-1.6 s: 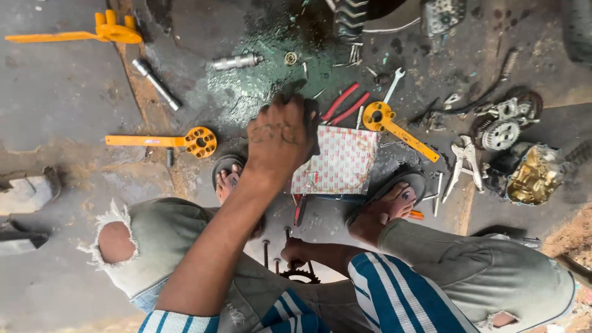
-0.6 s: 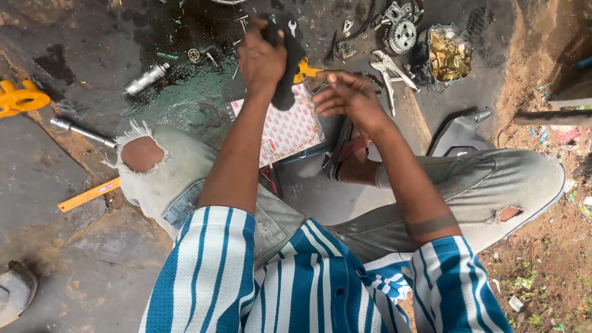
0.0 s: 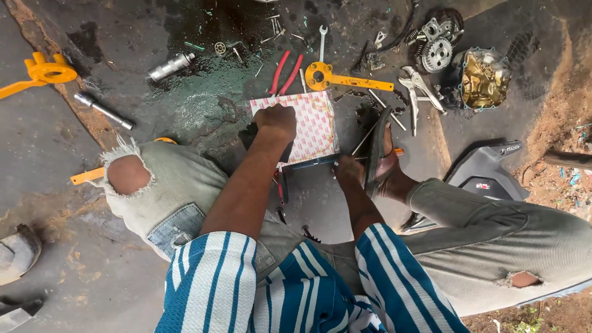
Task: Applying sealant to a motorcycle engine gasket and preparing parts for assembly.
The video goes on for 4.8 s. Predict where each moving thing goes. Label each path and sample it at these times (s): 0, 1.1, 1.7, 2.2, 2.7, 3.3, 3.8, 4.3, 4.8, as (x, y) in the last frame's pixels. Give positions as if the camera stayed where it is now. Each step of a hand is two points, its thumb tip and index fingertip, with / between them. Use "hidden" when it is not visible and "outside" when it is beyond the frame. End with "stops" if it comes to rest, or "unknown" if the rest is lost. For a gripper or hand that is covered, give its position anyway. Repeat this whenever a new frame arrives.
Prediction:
black rag: (263, 142) (200, 189) (230, 168) (244, 158) (201, 63) outside (163, 143) (164, 113) (187, 192)
red and white sealant tube: hidden (271, 106) (223, 103) (189, 74) (224, 86) (252, 95) (228, 82) (200, 66) (165, 45)
small white tube cap: hidden (286, 92) (240, 65) (168, 22) hidden hidden hidden hidden (143, 32)
left hand: (287, 124)/(284, 119) (280, 118)/(281, 105) (204, 76)/(217, 93) (153, 52)/(173, 26) (162, 23)/(203, 22) (204, 48)/(226, 40) (141, 28)/(205, 23) (161, 39)/(219, 11) (108, 44)/outside
right hand: (326, 163)/(338, 158) (292, 99)/(283, 88) (225, 78)/(227, 84) (238, 150)/(225, 139) (225, 74)/(216, 42) outside (200, 93)/(204, 61) (186, 19)/(204, 1) (215, 119)/(205, 89)

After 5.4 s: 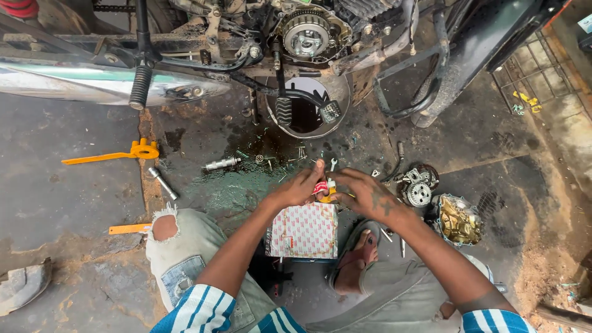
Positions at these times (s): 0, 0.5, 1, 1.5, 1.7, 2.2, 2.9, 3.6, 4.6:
red and white sealant tube: (321, 188) (324, 196) (328, 198) (323, 196) (321, 192) (321, 198) (318, 187) (316, 194) (319, 197)
small white tube cap: (331, 184) (340, 196) (339, 192) (338, 188) (338, 196) (336, 191) (347, 189) hidden (334, 202)
left hand: (318, 161)/(320, 186) (332, 213)/(331, 202) (327, 203)/(328, 193) (330, 186)/(328, 198) (332, 196)/(330, 197) (329, 189)/(327, 200) (325, 194)/(331, 192) (327, 202)/(329, 200) (326, 206)/(335, 198)
right hand: (335, 192)/(332, 171) (341, 202)/(331, 192) (343, 207)/(331, 197) (341, 189)/(344, 185) (339, 205)/(332, 192) (340, 196)/(338, 187) (348, 196)/(348, 185) (336, 207)/(335, 196) (341, 206)/(336, 196)

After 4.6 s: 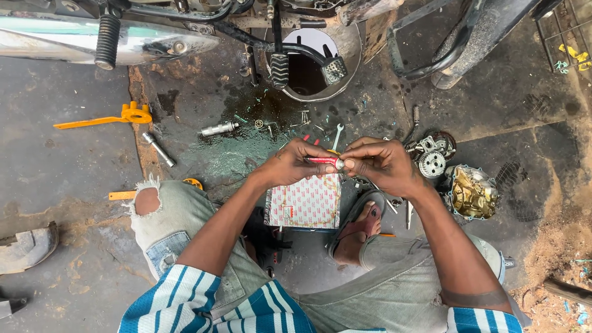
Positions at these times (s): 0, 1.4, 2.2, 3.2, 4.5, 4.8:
red and white sealant tube: (323, 161) (321, 162) (330, 149) (318, 157) (319, 153) (316, 145)
flat printed gasket packet: (303, 199) (303, 199) (303, 199) (314, 208) (303, 188) (318, 174)
left hand: (331, 169)/(339, 160) (329, 171)/(337, 165) (330, 152)/(340, 158) (336, 163)/(326, 165) (335, 157)/(323, 158) (332, 148)/(322, 152)
right hand: (348, 168)/(341, 158) (348, 164)/(340, 161) (335, 164)/(330, 146) (343, 208)/(344, 211) (333, 193)/(340, 191) (353, 172)/(352, 172)

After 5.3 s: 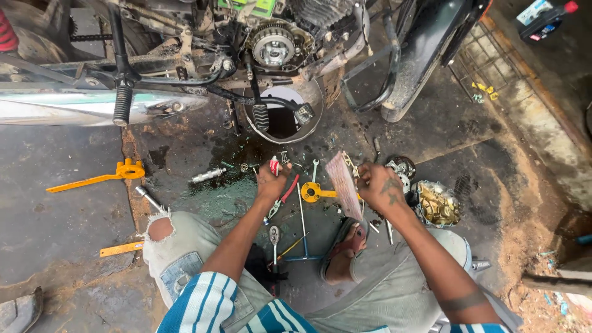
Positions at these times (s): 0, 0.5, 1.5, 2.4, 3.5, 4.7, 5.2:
red and white sealant tube: (275, 166) (238, 151) (206, 97) (225, 82) (308, 116) (310, 128) (311, 135)
flat printed gasket packet: (345, 186) (289, 142) stops
green engine gasket: (351, 166) (346, 142) (280, 81) (282, 74) (303, 141) (304, 140) (305, 147)
left hand: (290, 165)/(280, 171) (239, 132)/(247, 141) (233, 95)/(220, 94) (246, 84)/(234, 86) (315, 131)/(310, 111) (312, 142)/(310, 141) (315, 146)/(311, 143)
right hand: (360, 183)/(360, 171) (404, 147)/(414, 121) (326, 69)/(323, 71) (318, 87)/(320, 85) (310, 120)/(316, 89) (314, 128)/(316, 103) (315, 135)/(316, 109)

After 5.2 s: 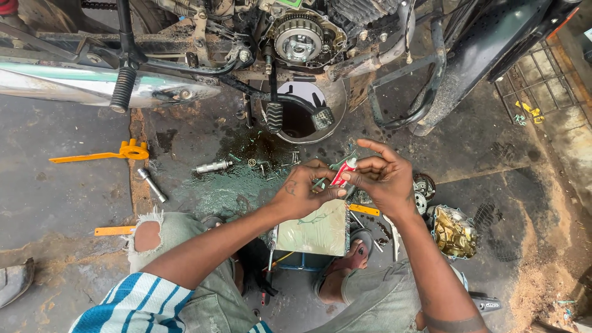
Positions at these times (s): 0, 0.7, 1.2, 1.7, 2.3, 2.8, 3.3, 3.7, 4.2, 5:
red and white sealant tube: (343, 174) (341, 178) (337, 180) (334, 186) (331, 189) (329, 190) (330, 189) (331, 190) (320, 188) (348, 209)
green engine gasket: (331, 188) (324, 192) hidden hidden hidden hidden hidden hidden (317, 190) (311, 190)
left hand: (344, 192)/(341, 184) (342, 197)/(335, 191) (341, 197)/(338, 191) (340, 203)/(334, 199) (339, 205)/(329, 201) (338, 204)/(329, 202) (334, 205)/(329, 199) (337, 203)/(324, 202) (331, 190)/(321, 189) (318, 191)/(320, 181)
right hand: (348, 176)/(359, 141) (343, 184)/(341, 159) (338, 187)/(337, 164) (338, 193)/(334, 173) (338, 193)/(334, 176) (335, 198)/(334, 182) (335, 198)/(334, 182) (336, 200)/(334, 183) (336, 202)/(341, 187) (348, 208)/(358, 176)

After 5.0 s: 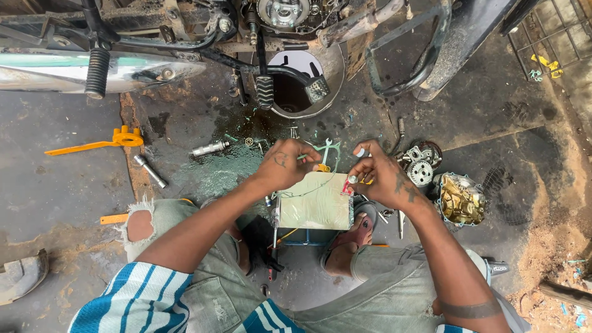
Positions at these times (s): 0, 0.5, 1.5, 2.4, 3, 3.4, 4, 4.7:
red and white sealant tube: (349, 186) (336, 212) stops
green engine gasket: (310, 171) (323, 147) (341, 165) (351, 165) (346, 161) (338, 159) (361, 160) (344, 165)
left hand: (317, 172)/(318, 161) (306, 160)/(324, 149) (326, 175)/(333, 167) (330, 161)/(332, 157) (325, 157)/(331, 152) (330, 176)/(333, 120) (333, 170)/(332, 160) (332, 173)/(332, 146)
right hand: (350, 185)/(356, 152) (355, 167)/(362, 160) (358, 167)/(359, 158) (403, 148)/(409, 143) (379, 164)/(382, 147) (372, 164)/(373, 156) (399, 152)/(402, 148) (359, 168)/(362, 160)

